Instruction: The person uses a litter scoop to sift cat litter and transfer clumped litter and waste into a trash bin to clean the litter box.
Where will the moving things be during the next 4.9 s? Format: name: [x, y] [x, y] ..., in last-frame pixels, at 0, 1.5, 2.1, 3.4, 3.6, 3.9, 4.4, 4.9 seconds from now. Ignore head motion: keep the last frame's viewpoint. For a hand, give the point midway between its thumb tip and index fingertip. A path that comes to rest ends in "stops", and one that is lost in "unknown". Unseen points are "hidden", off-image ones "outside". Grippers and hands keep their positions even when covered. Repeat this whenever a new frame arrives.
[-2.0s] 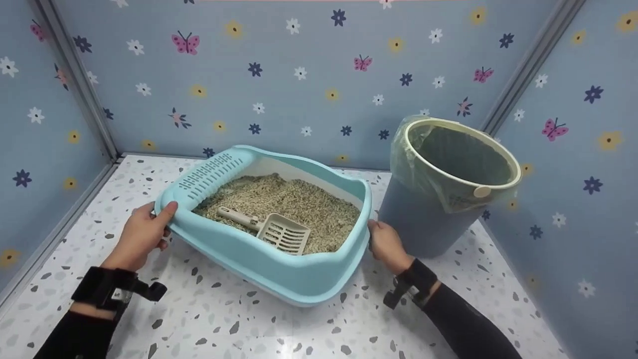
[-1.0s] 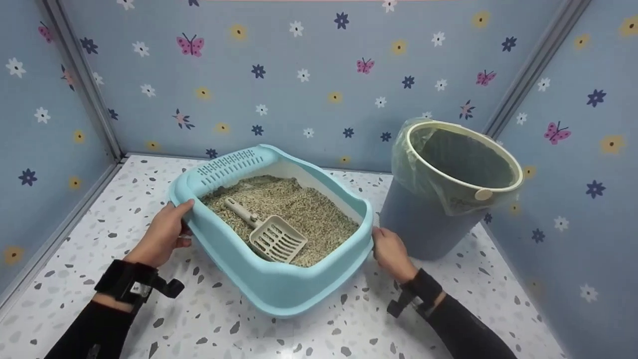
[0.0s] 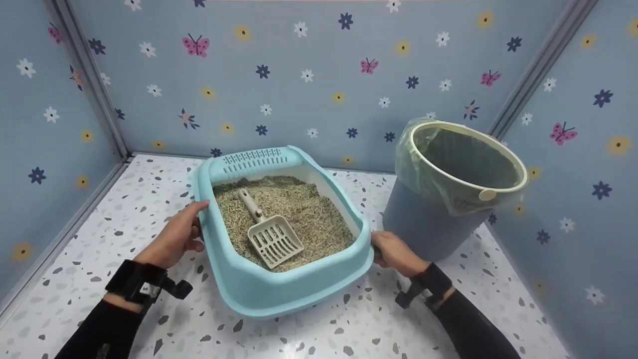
beige slotted litter scoop: [270, 233] [270, 233] [270, 233] [270, 233] [268, 232] [271, 232] [274, 234] [278, 210]
left hand: [204, 202] [210, 199] [211, 195] stops
right hand: [357, 237] [352, 249] [349, 254] [262, 213] [261, 215] [265, 214] [275, 214] [291, 194]

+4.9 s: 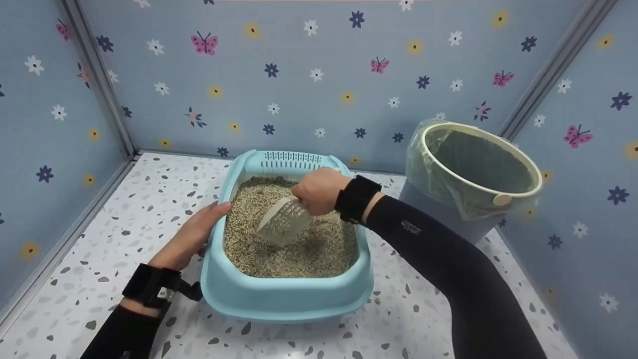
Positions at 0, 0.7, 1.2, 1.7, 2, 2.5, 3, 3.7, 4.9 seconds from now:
beige slotted litter scoop: [290, 215] [294, 185] [280, 183] [275, 185] [273, 184] [280, 182] [292, 182] [296, 182] [266, 184]
right hand: [300, 196] [310, 192] [302, 183] [291, 183] [288, 183] [296, 185] [310, 191] [301, 191] [276, 183]

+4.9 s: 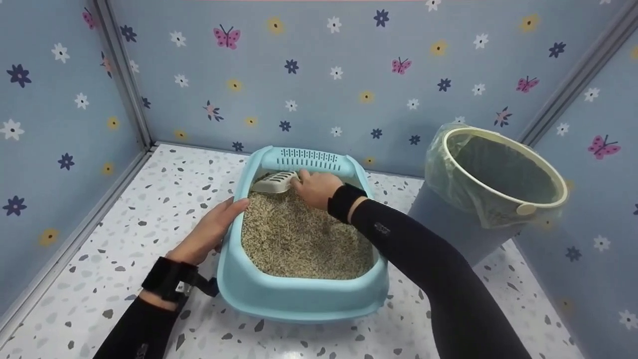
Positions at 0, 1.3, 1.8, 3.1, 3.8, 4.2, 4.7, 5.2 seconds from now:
beige slotted litter scoop: [282, 182] [302, 181] [287, 181] hidden [317, 183] [327, 181] [332, 184] [324, 184]
right hand: [292, 180] [319, 187] [302, 174] unknown

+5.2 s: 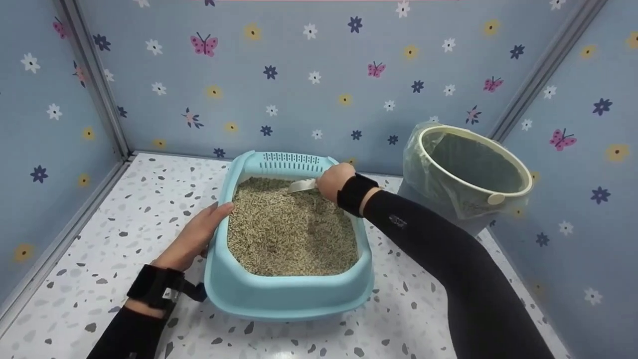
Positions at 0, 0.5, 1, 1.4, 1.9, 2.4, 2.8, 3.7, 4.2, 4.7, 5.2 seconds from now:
beige slotted litter scoop: [307, 185] [319, 191] [312, 212] [317, 198] [324, 191] [329, 207] [332, 217] [306, 236] [266, 251] [259, 237] [260, 233]
right hand: [326, 184] [334, 190] [330, 203] [332, 185] [329, 174] [328, 185] [333, 204] [320, 225] [283, 253] [276, 240] [276, 234]

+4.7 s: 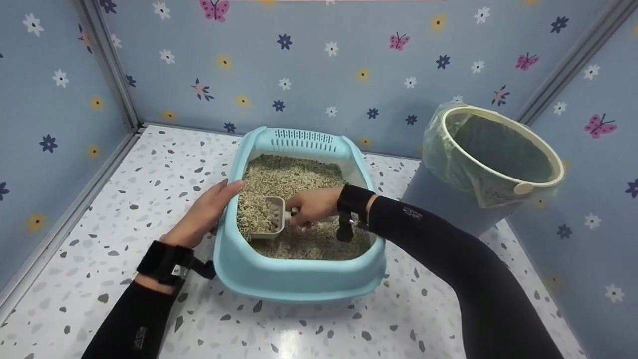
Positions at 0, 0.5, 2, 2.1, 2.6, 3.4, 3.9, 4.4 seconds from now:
beige slotted litter scoop: [269, 216] [270, 212] [328, 172] [330, 177] [336, 183] [337, 189] [338, 185] [337, 181]
right hand: [286, 220] [287, 214] [347, 181] [350, 185] [354, 191] [354, 195] [357, 191] [354, 189]

